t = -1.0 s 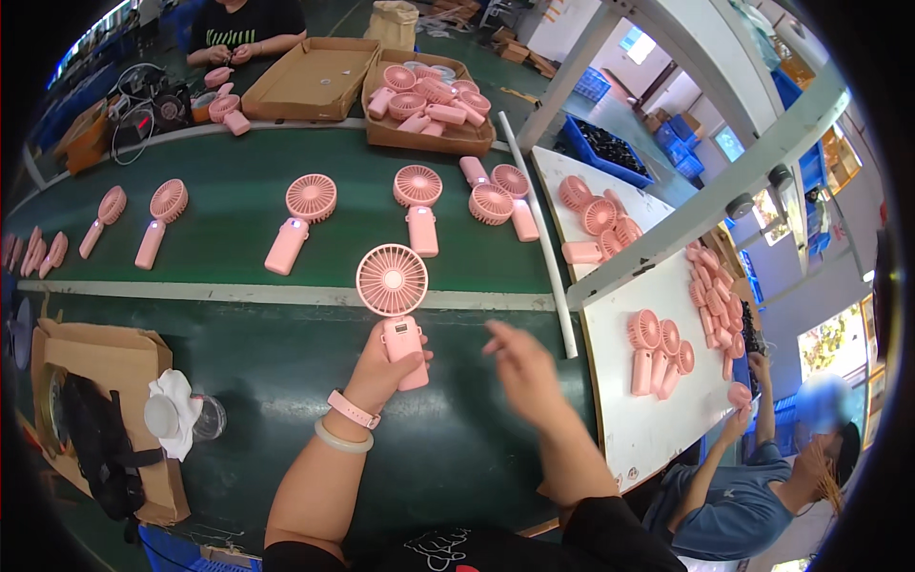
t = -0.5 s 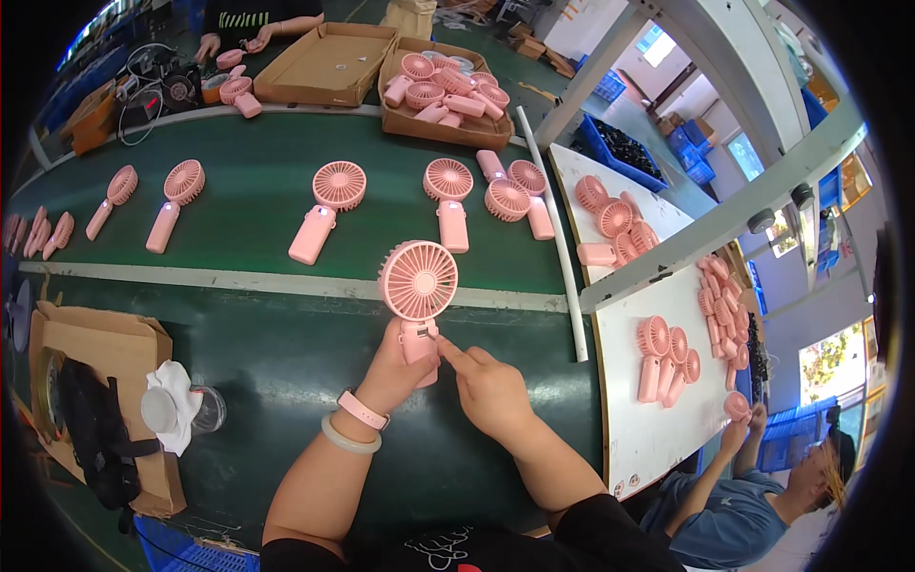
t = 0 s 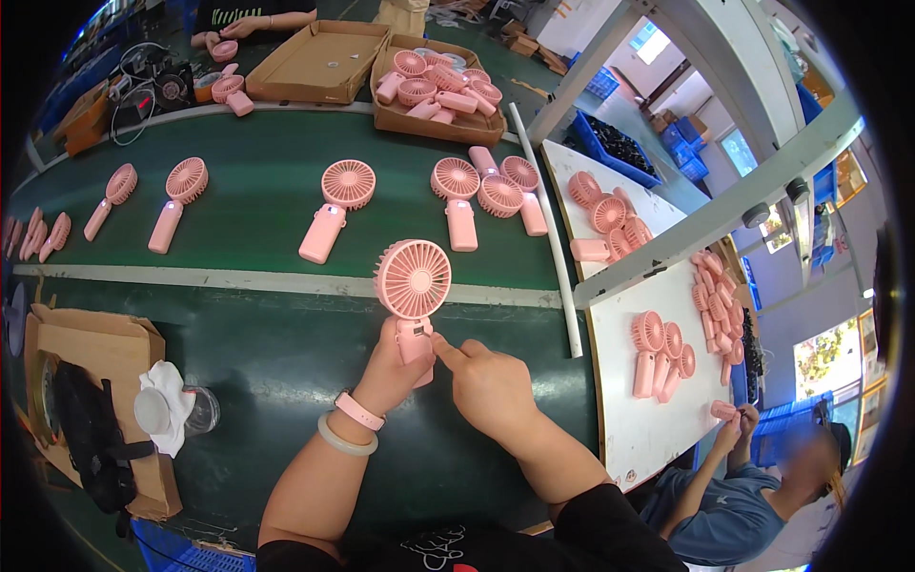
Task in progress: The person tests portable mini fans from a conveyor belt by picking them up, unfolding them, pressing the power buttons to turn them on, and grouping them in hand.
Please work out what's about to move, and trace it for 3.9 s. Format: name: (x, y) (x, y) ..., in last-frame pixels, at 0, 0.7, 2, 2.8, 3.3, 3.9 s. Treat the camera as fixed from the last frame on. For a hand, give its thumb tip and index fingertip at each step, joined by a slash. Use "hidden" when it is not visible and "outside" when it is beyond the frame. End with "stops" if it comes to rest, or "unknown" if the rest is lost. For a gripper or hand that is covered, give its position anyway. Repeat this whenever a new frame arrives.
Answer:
pink handheld mini fan: (413, 310) (405, 305) (384, 304) (383, 302) (382, 300) (389, 321)
pink handheld mini fan: (336, 207) (336, 207) (336, 207) (443, 255) (466, 282) (452, 303)
left hand: (433, 354)/(416, 317) (427, 349)/(415, 318) (400, 329)/(387, 297) (396, 330)/(381, 296) (418, 348)/(397, 305) (427, 382)/(414, 355)
right hand: (464, 369)/(441, 338) (458, 360)/(438, 324) (418, 286)/(412, 267) (476, 279)/(435, 278) (497, 304)/(448, 308) (439, 337)/(439, 305)

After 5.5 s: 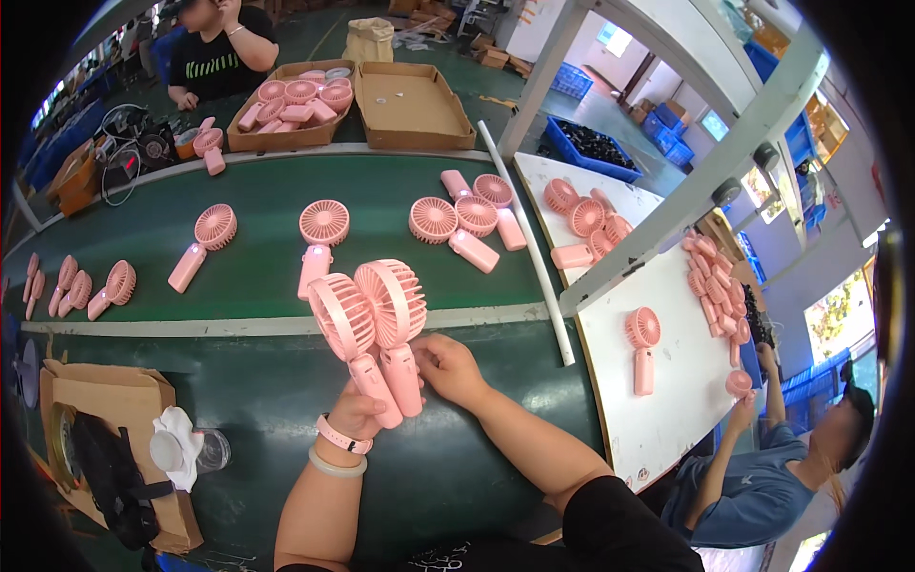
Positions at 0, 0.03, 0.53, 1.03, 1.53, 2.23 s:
pink handheld mini fan: (453, 235) (453, 235) (453, 235) (451, 237) (459, 283) (455, 304)
right hand: (420, 355)/(414, 345) (423, 355)/(416, 344) (476, 264)/(493, 230) (465, 272)/(477, 241) (494, 313)/(454, 310) (454, 335)/(452, 309)

